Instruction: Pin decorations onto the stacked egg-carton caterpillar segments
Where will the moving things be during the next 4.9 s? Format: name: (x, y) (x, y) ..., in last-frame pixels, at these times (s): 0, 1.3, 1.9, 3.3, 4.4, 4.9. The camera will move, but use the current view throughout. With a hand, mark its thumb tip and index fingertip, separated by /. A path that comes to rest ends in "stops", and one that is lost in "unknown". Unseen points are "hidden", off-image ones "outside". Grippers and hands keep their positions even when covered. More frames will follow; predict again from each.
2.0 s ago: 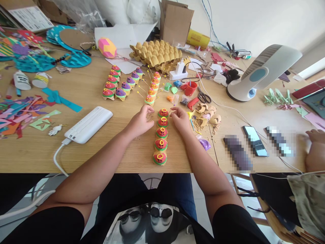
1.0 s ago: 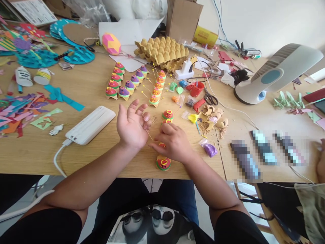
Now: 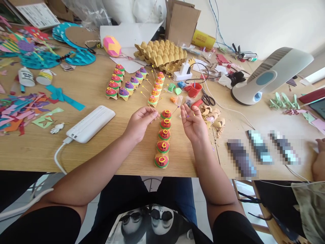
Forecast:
thin wooden toothpick: (157, 112) (159, 112) (160, 112) (164, 118) (168, 120) (166, 121)
left hand: (159, 112)/(156, 112) (160, 114)/(159, 111) (161, 114)/(161, 112) (164, 120)/(167, 117) (167, 125)/(170, 125) (167, 125)/(165, 120)
right hand: (187, 117)/(194, 108) (195, 103)/(195, 110) (187, 107)/(189, 108) (179, 112)/(181, 116) (173, 114)/(171, 121) (168, 119)/(168, 127)

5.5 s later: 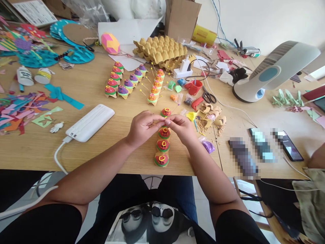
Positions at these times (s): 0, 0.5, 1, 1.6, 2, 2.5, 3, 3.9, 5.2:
left hand: (165, 122)/(165, 120) (163, 123)/(163, 123) (161, 119)/(161, 117) (161, 117)/(163, 114) (161, 117)/(162, 115) (161, 117)/(162, 115) (162, 118)/(163, 115) (160, 117)/(163, 119) (166, 123)/(170, 125)
right hand: (165, 120)/(165, 124) (165, 121)/(166, 123) (174, 112)/(176, 120) (171, 118)/(173, 121) (170, 113)/(168, 118) (173, 110)/(175, 115) (169, 116)/(168, 116) (173, 115)/(174, 120) (173, 113)/(168, 117)

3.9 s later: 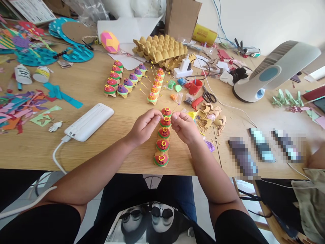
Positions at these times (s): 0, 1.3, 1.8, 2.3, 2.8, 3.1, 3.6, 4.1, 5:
thin wooden toothpick: (162, 116) (167, 119) (167, 120) (167, 120) (167, 121) (165, 118) (157, 109) (159, 109) (159, 108)
left hand: (160, 117)/(162, 119) (166, 123)/(170, 124) (167, 124)/(169, 127) (167, 123)/(170, 124) (168, 124)/(170, 125) (166, 120)/(168, 121) (157, 109)/(157, 108) (158, 109)/(158, 109) (159, 106)/(159, 107)
right hand: (172, 114)/(174, 119) (173, 113)/(168, 116) (172, 113)/(167, 117) (171, 113)/(166, 118) (167, 117)/(166, 120) (182, 106)/(172, 112) (177, 118)/(176, 114) (172, 117)/(172, 112) (172, 117)/(172, 117)

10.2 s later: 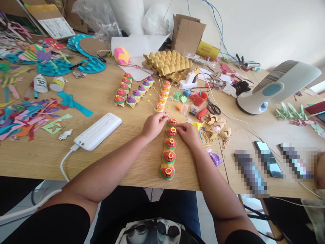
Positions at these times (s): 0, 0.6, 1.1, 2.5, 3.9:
left hand: (166, 118)/(169, 118) (167, 118)/(169, 118) (167, 118)/(169, 118) (167, 119)/(169, 118) (154, 124)/(154, 122)
right hand: (177, 128)/(176, 127) (177, 128)/(176, 128) (177, 128)/(176, 127) (177, 128)/(176, 128) (185, 126)/(183, 121)

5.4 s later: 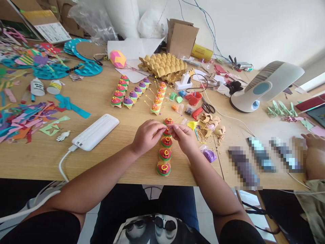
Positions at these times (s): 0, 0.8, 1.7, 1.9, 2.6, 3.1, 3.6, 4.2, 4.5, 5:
thin wooden toothpick: (168, 127) (168, 125) (168, 127) (168, 127) (169, 126) (168, 128) (176, 128) (175, 132) (174, 131) (175, 129)
right hand: (174, 125)/(167, 127) (172, 126)/(167, 124) (170, 128)/(169, 127) (172, 126)/(168, 126) (172, 125)/(170, 127) (168, 129)/(168, 128) (179, 124)/(179, 125) (173, 129)/(177, 130) (173, 129)/(177, 128) (178, 124)/(180, 126)

